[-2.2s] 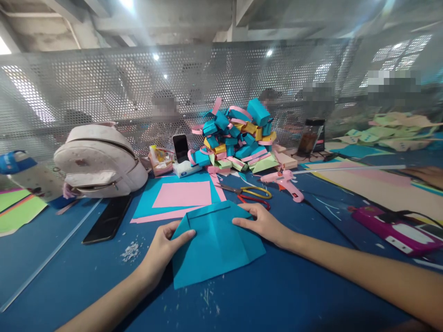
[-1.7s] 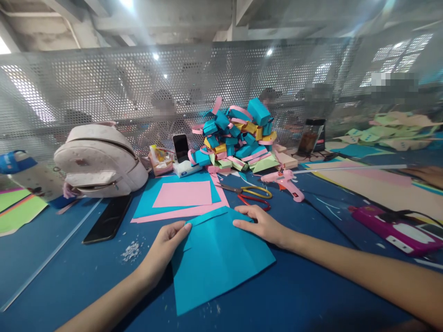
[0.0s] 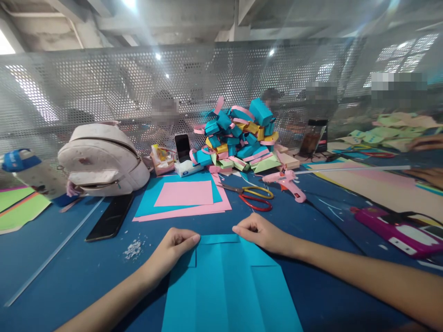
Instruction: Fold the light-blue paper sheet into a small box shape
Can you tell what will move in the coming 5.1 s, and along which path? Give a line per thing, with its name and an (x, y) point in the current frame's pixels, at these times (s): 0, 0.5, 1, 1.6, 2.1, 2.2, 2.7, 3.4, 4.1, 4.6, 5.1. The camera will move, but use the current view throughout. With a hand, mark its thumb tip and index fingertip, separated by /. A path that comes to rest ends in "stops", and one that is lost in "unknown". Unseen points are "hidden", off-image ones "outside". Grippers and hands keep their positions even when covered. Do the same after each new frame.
creased light-blue paper sheet: (225, 288) (218, 265) (218, 254) (218, 248) (218, 246) (218, 246) (222, 256) (228, 283) (223, 255) (215, 253) (216, 261)
left hand: (204, 234)/(199, 257) (197, 223)/(194, 240) (200, 229)/(199, 238) (201, 233)/(199, 236) (199, 231)/(198, 235) (199, 232)/(199, 236) (206, 238)/(206, 240) (201, 235)/(175, 252) (199, 228)/(201, 216) (186, 216)/(190, 225) (189, 219)/(187, 236)
right hand: (232, 233)/(256, 237) (233, 225)/(251, 229) (232, 221)/(244, 226) (233, 220)/(232, 224) (236, 224)/(226, 217) (236, 223)/(227, 215) (232, 223)/(245, 221) (233, 227)/(244, 232) (234, 212)/(234, 213) (232, 225)/(225, 212) (242, 233)/(222, 214)

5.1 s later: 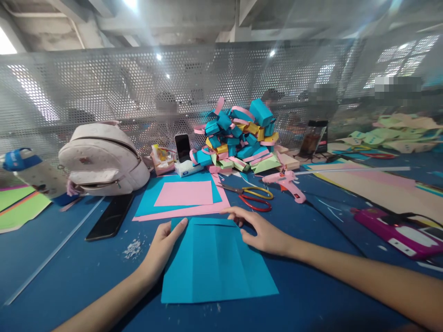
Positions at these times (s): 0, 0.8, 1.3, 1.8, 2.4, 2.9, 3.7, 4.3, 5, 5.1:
creased light-blue paper sheet: (215, 261) (218, 256) (212, 259) (218, 260) (219, 271) (211, 277) (218, 271) (223, 222) (216, 222) (216, 222)
left hand: (189, 219)/(187, 236) (186, 224)/(188, 214) (185, 219)/(187, 216) (191, 225)/(192, 220) (192, 222)/(190, 229) (192, 221)/(185, 229) (189, 217)/(188, 210) (194, 226)/(193, 211) (192, 232)/(190, 226) (194, 231)/(191, 225)
right hand: (241, 233)/(222, 214) (237, 207)/(236, 213) (232, 227)/(226, 213) (233, 223)/(227, 213) (233, 217)/(232, 224) (230, 233)/(230, 231) (237, 209)/(252, 222) (249, 190)/(253, 207) (245, 193)/(246, 202) (244, 194)/(247, 201)

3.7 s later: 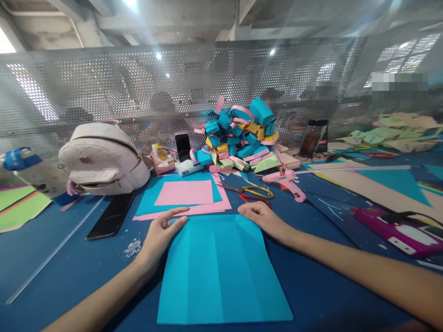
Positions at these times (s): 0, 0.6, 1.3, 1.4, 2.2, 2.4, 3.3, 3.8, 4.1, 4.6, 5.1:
creased light-blue paper sheet: (219, 269) (224, 221) (216, 221) (217, 221) (229, 234) (230, 234) (229, 236) (229, 236) (229, 236) (225, 228) (203, 220)
left hand: (190, 215)/(188, 209) (195, 225)/(193, 210) (193, 231)/(190, 225) (194, 230)/(192, 224) (245, 298)/(236, 260) (245, 294)/(237, 265) (242, 298)/(231, 249) (238, 295)/(223, 258) (234, 283)/(224, 259) (200, 228)/(201, 223) (160, 196)/(156, 195)
right hand: (238, 208)/(252, 221) (249, 189)/(254, 206) (246, 192)/(247, 201) (245, 193)/(247, 200) (233, 299)/(238, 276) (232, 304)/(233, 279) (233, 295)/(235, 278) (238, 289)/(234, 278) (242, 275)/(238, 275) (246, 227)/(245, 231) (249, 188)/(256, 197)

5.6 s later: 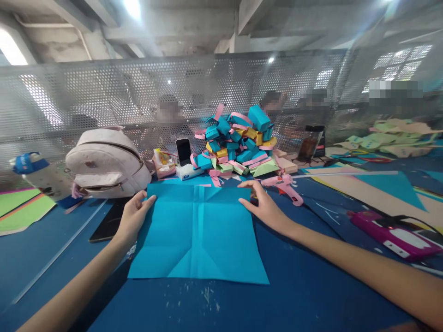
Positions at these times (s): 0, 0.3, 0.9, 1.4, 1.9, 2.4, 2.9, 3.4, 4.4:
creased light-blue paper sheet: (198, 231) (213, 248) (221, 250) (224, 267) (227, 265) (227, 271) (222, 255) (213, 246) (215, 258)
left hand: (160, 197)/(152, 201) (183, 194)/(173, 195) (183, 241)/(179, 240) (190, 253)/(211, 244) (179, 254)/(205, 247) (172, 256)/(192, 247) (188, 212)/(174, 228) unknown
right hand: (242, 197)/(244, 187) (222, 208)/(217, 193) (233, 223)/(233, 221) (236, 233)/(223, 235) (255, 224)/(234, 226) (264, 232)/(245, 230) (260, 213)/(231, 188) (245, 204)/(234, 195) (240, 229)/(227, 202)

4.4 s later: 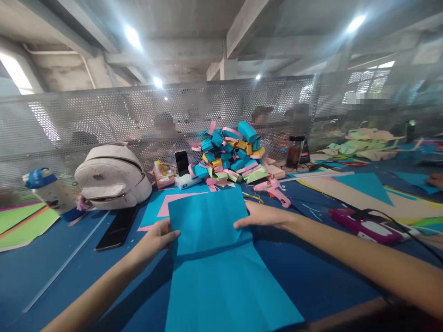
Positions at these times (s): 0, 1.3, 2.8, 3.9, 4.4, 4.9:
creased light-blue paper sheet: (215, 254) (220, 263) (206, 225) (211, 237) (213, 236) (207, 235)
left hand: (186, 232)/(183, 229) (190, 249)/(201, 245) (178, 235)/(181, 232) (183, 252)/(167, 269) (187, 268)/(201, 255) (192, 276)/(210, 259)
right hand: (234, 226)/(224, 205) (231, 228)/(225, 232) (235, 226)/(228, 225) (238, 241)/(257, 243) (240, 248)/(257, 249) (235, 268)/(220, 247)

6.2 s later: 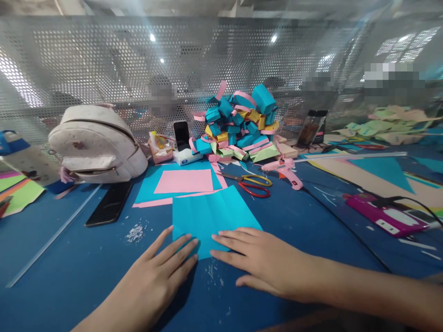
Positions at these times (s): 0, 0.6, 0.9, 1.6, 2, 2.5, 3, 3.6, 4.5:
creased light-blue paper sheet: (210, 219) (212, 219) (205, 223) (212, 220) (214, 221) (211, 219) (212, 219) (215, 224) (203, 224)
left hand: (180, 273)/(201, 257) (175, 269)/(191, 256) (167, 248)/(174, 236) (208, 292)/(226, 255) (209, 294)/(227, 254) (218, 300)/(229, 254) (251, 292)/(257, 248) (202, 306)/(218, 263) (174, 309)/(184, 262)
right hand: (236, 287)/(211, 254) (222, 283)/(202, 257) (221, 233)/(216, 221) (249, 229)/(262, 229) (252, 227)/(260, 226) (250, 263)/(241, 253) (275, 257)/(267, 253) (272, 253)/(283, 262) (213, 266)/(196, 259)

